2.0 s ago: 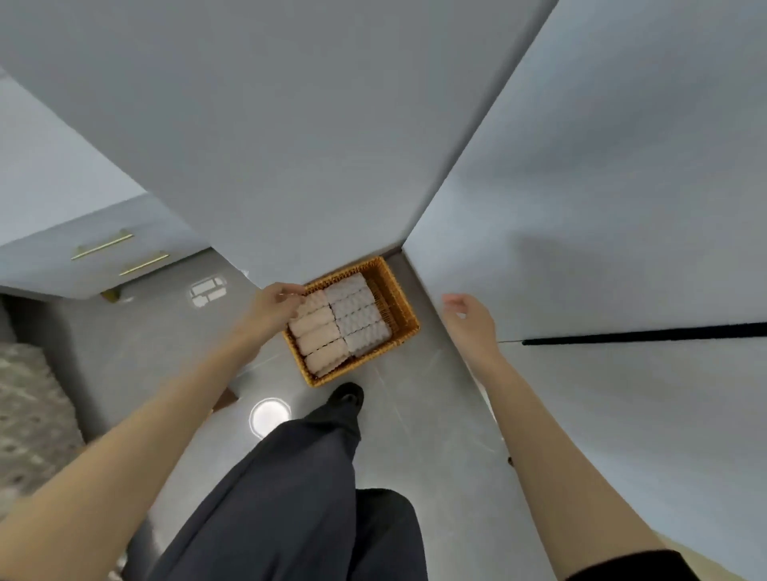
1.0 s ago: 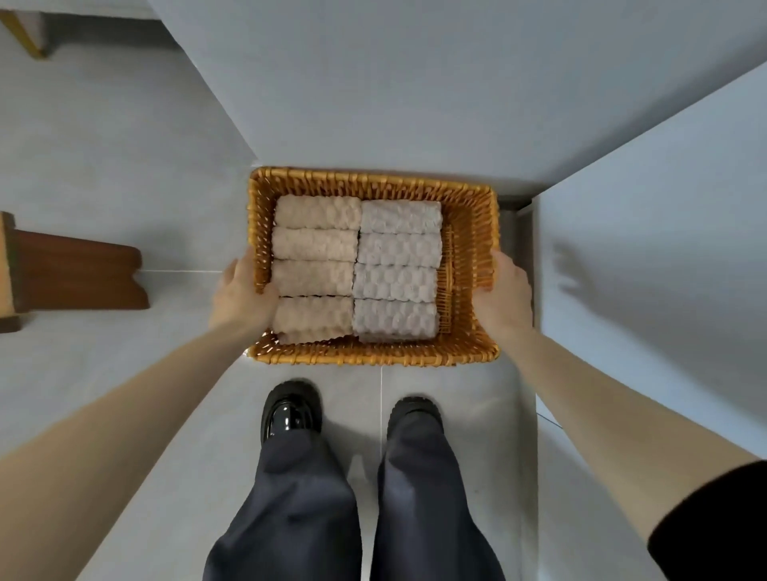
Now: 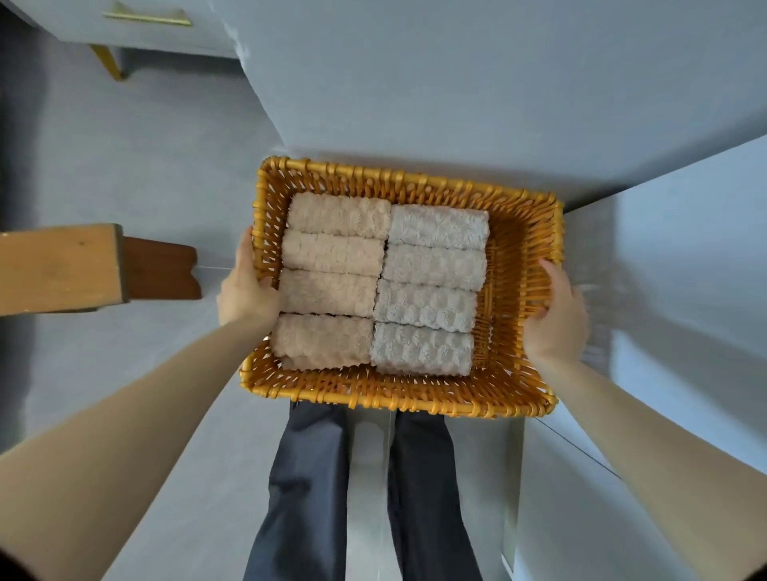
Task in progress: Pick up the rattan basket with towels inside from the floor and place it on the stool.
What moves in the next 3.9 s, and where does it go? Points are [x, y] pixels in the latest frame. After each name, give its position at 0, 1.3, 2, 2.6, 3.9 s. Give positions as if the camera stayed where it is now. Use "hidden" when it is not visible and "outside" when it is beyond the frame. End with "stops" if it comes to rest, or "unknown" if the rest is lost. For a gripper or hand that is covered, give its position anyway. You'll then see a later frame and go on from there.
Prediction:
rattan basket with rolled towels: [401, 287] outside outside outside outside

